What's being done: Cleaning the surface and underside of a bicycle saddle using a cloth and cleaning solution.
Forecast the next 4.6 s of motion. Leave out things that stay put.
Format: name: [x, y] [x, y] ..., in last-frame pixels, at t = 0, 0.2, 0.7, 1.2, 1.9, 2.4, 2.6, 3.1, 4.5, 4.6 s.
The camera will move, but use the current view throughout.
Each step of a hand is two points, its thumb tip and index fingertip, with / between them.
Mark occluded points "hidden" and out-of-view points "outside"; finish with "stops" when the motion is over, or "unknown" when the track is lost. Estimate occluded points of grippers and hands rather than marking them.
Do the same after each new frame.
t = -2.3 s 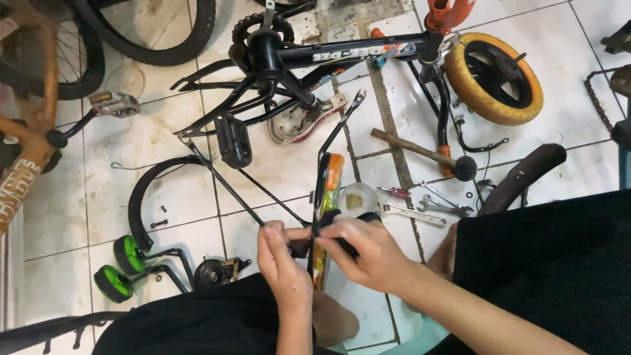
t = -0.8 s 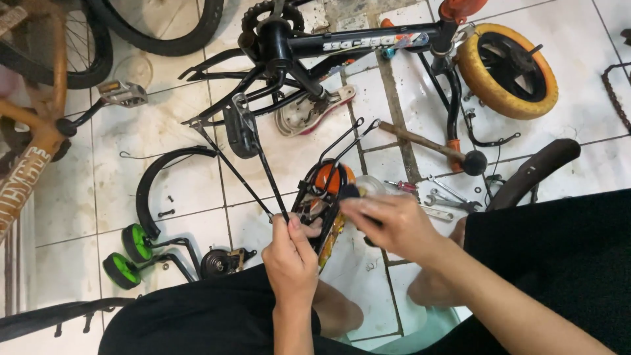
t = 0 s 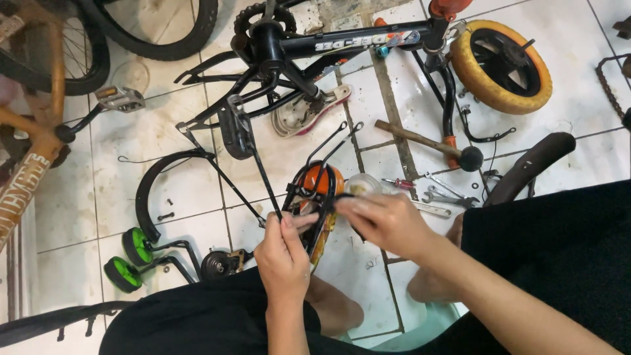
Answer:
orange bicycle saddle with black rack and struts: [311, 215] [312, 213] [307, 213] [305, 216] [310, 217] [313, 220] [309, 222] [311, 224] [298, 211] [298, 212]
dark cleaning cloth: [347, 205] [377, 207] [355, 211] [341, 198] [353, 214] [384, 202] [356, 214] [366, 209] [339, 220] [363, 227]
left hand: [288, 220]/[296, 224] [288, 219]/[294, 224] [287, 216]/[291, 222] [277, 216]/[288, 224] [277, 221]/[284, 223] [269, 224]/[282, 228] [259, 225]/[277, 233] [266, 229]/[282, 233] [253, 231]/[278, 225] [254, 230]/[279, 227]
right hand: [350, 212]/[339, 201] [339, 241]/[329, 229] [337, 233]/[326, 229] [346, 212]/[334, 204] [339, 235]/[326, 226] [338, 247]/[330, 244] [355, 207]/[346, 195] [343, 227]/[336, 217] [332, 241]/[314, 229] [330, 267]/[315, 254]

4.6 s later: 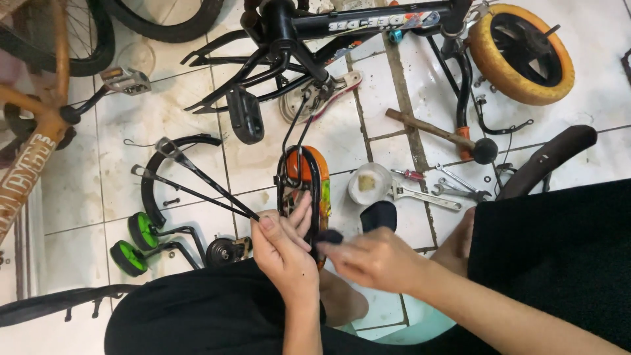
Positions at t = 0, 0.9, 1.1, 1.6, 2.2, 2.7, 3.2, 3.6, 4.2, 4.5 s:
orange bicycle saddle with black rack and struts: [307, 202] [311, 219] [319, 217] [307, 216] [316, 214] [305, 213] [305, 221] [319, 217] [333, 227] [339, 214]
dark cleaning cloth: [373, 219] [377, 202] [374, 207] [371, 223] [367, 217] [363, 229] [381, 212] [362, 232] [363, 221] [364, 229]
left hand: [262, 220]/[287, 217] [277, 212]/[300, 216] [274, 211]/[303, 220] [275, 208]/[302, 220] [275, 208]/[301, 219] [274, 208]/[301, 215] [274, 213]/[303, 222] [282, 216]/[308, 225] [296, 218]/[323, 226] [289, 209]/[311, 223]
right hand: [339, 259]/[324, 245] [344, 235]/[329, 224] [341, 231]/[327, 234] [333, 256]/[347, 264] [337, 231]/[329, 235] [323, 272]/[335, 275] [329, 261]/[333, 259] [332, 264]/[344, 269] [350, 226]/[344, 209] [345, 251]/[331, 239]

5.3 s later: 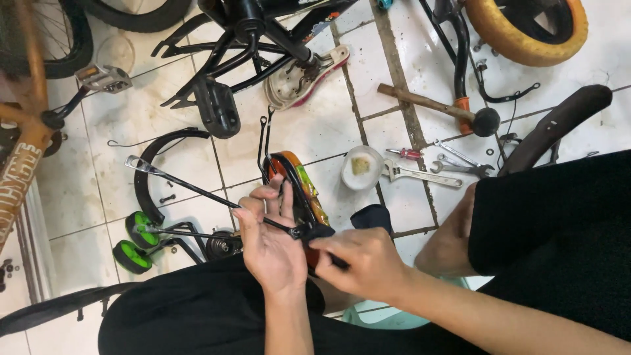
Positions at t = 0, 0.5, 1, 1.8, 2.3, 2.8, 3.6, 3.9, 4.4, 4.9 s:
orange bicycle saddle with black rack and struts: [302, 207] [293, 205] [306, 202] [301, 203] [305, 203] [305, 202] [305, 196] [320, 208] [316, 205] [317, 218]
dark cleaning cloth: [363, 223] [369, 206] [356, 196] [359, 197] [357, 199] [357, 198] [324, 230] [328, 236] [335, 222] [336, 220]
left hand: [232, 211]/[259, 217] [234, 214]/[261, 217] [237, 209]/[269, 214] [231, 206]/[265, 222] [240, 208]/[272, 213] [240, 208]/[275, 214] [275, 200]/[304, 214] [299, 198]/[313, 212] [336, 222]/[325, 212] [323, 221]/[312, 244]
right hand: [325, 257]/[315, 245] [321, 242]/[314, 227] [329, 234]/[317, 226] [324, 226]/[305, 233] [328, 245]/[302, 244] [327, 238]/[301, 232] [311, 231]/[301, 213] [311, 232]/[293, 212] [322, 205]/[310, 195] [324, 199]/[315, 192]

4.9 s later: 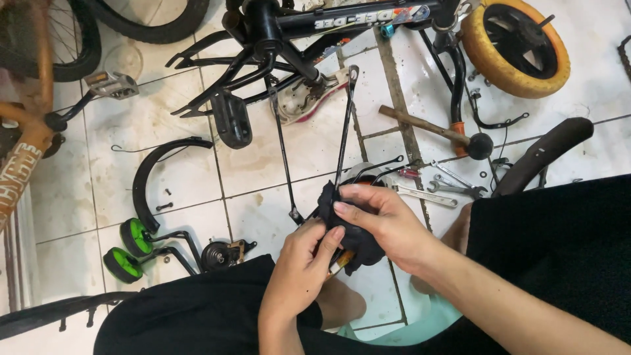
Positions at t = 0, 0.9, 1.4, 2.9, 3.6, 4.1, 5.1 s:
orange bicycle saddle with black rack and struts: [333, 229] [327, 237] [329, 239] [334, 226] [338, 236] [340, 235] [364, 243]
dark cleaning cloth: [351, 232] [352, 210] [355, 225] [404, 136] [381, 158] [366, 179] [349, 190]
left hand: [339, 232]/[327, 254] [336, 230]/[336, 234] [328, 228]/[327, 232] [334, 230]/[335, 234] [341, 232]/[335, 234] [340, 232]/[334, 234] [340, 237]/[335, 246]
right hand: [341, 211]/[332, 204] [369, 211]/[345, 183] [371, 215]/[337, 187] [414, 124]/[392, 127] [383, 148]/[369, 132] [371, 175]/[356, 162] [354, 201]/[339, 191]

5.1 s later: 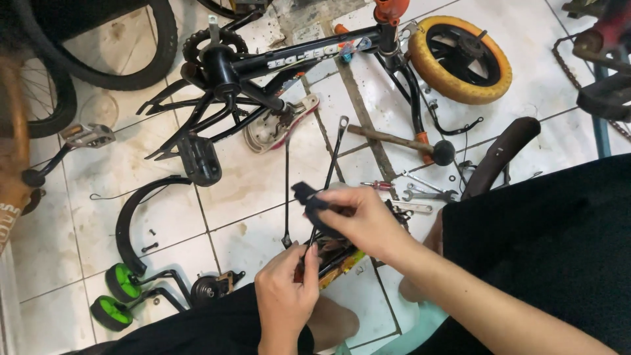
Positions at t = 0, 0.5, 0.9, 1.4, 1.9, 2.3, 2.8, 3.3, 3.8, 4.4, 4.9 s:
orange bicycle saddle with black rack and struts: [335, 254] [330, 251] [304, 251] [303, 243] [308, 238] [276, 225] [282, 220] [281, 219] [279, 214] [279, 215] [289, 217]
dark cleaning cloth: [315, 207] [376, 177] [319, 225] [336, 212] [342, 191] [327, 214] [348, 216] [323, 229] [303, 240] [313, 227] [305, 228]
left hand: [312, 252]/[309, 260] [308, 250]/[306, 255] [300, 257]/[297, 251] [265, 248]/[254, 231] [288, 289]/[289, 247] [285, 282]/[258, 224] [295, 277]/[261, 227] [293, 273]/[257, 229] [298, 268]/[257, 232] [294, 267]/[253, 232] [298, 273]/[266, 227]
right hand: [321, 217]/[307, 209] [377, 145]/[365, 135] [320, 246]/[311, 246] [331, 213]/[317, 223] [355, 203]/[343, 204] [332, 217]/[322, 209] [350, 185]/[337, 196] [329, 238]/[321, 220] [302, 261]/[292, 247] [330, 248]/[312, 213] [326, 250]/[298, 226]

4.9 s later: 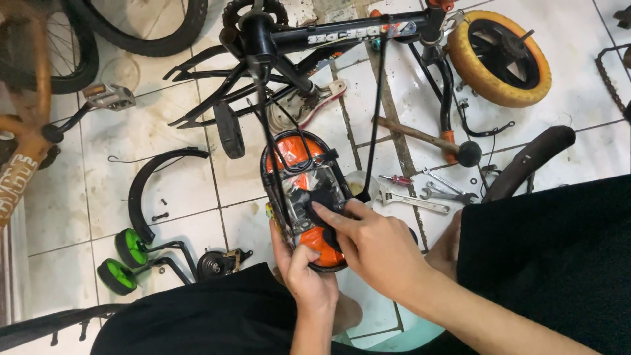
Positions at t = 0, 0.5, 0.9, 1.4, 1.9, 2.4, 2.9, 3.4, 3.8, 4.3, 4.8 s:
orange bicycle saddle with black rack and struts: [308, 199] [323, 199] [321, 199] [317, 202] [320, 200] [325, 199] [333, 202] [327, 201] [335, 200] [331, 200] [331, 203]
dark cleaning cloth: [327, 211] [318, 225] [318, 232] [317, 247] [327, 212] [329, 207] [343, 208] [333, 209] [338, 210] [340, 207] [361, 195]
left hand: [313, 257]/[282, 208] [321, 258]/[292, 207] [267, 243]/[302, 211] [290, 246]/[293, 212] [316, 241]/[291, 206] [312, 241]/[303, 209] [348, 242]/[301, 205] [329, 235]/[297, 203] [337, 230]/[305, 200] [331, 231]/[302, 198] [328, 231]/[304, 200]
right hand: [347, 235]/[320, 208] [340, 253]/[309, 234] [317, 274]/[309, 245] [315, 282]/[305, 257] [332, 247]/[324, 215] [340, 245]/[325, 208] [358, 230]/[361, 207] [341, 245]/[334, 209] [343, 250]/[326, 234] [368, 235]/[356, 200] [364, 233]/[359, 186]

